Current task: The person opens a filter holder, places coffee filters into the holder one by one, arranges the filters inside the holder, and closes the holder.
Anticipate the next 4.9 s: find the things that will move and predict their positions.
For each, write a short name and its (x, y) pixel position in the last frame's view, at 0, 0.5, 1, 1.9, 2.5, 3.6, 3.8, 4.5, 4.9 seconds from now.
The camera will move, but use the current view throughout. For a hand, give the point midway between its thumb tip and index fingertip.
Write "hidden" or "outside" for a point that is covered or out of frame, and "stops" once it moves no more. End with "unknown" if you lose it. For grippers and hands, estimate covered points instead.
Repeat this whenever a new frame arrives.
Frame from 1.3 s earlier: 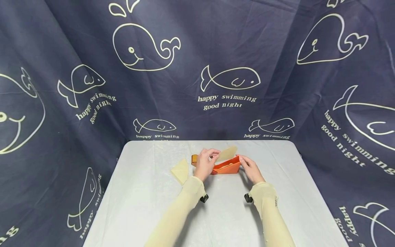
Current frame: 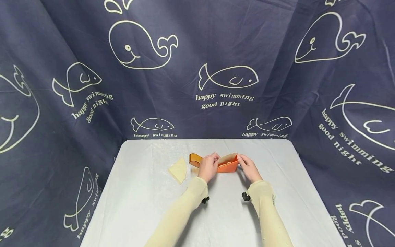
left hand: (223, 160) (224, 163) (225, 164) (222, 155) (201, 147) (181, 168) (180, 169) (179, 169) (174, 161)

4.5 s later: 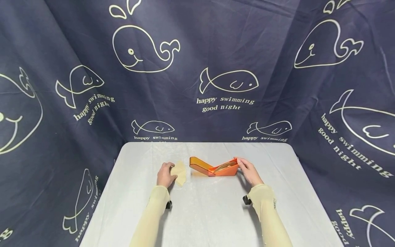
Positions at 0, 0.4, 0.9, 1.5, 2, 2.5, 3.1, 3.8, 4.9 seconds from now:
brown paper coffee filter: (179, 174) (178, 171) (183, 156) (182, 150) stops
left hand: (179, 172) (174, 164) (178, 154) (179, 149) (180, 150) (178, 151) (181, 151) (181, 152) (179, 154)

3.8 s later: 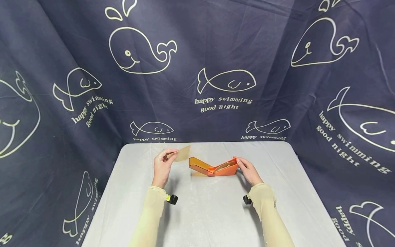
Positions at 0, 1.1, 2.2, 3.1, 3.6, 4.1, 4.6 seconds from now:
brown paper coffee filter: (183, 154) (182, 151) (182, 151) (188, 150) (208, 155) (222, 158) (226, 163)
left hand: (180, 152) (178, 154) (180, 153) (185, 151) (205, 154) (219, 158) (225, 162)

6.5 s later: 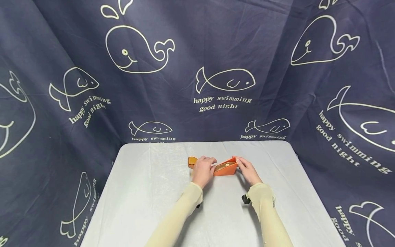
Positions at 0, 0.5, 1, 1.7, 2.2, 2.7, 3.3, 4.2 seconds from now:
orange filter holder with amber lid: (224, 169) (223, 168) (223, 169) (223, 169) (224, 167) (225, 167) (220, 168) (204, 168)
left hand: (219, 165) (201, 154) (196, 156) (205, 156) (224, 165) (225, 171) (215, 171) (200, 170)
right hand: (239, 158) (239, 158) (239, 158) (239, 158) (239, 159) (240, 158) (235, 159) (218, 158)

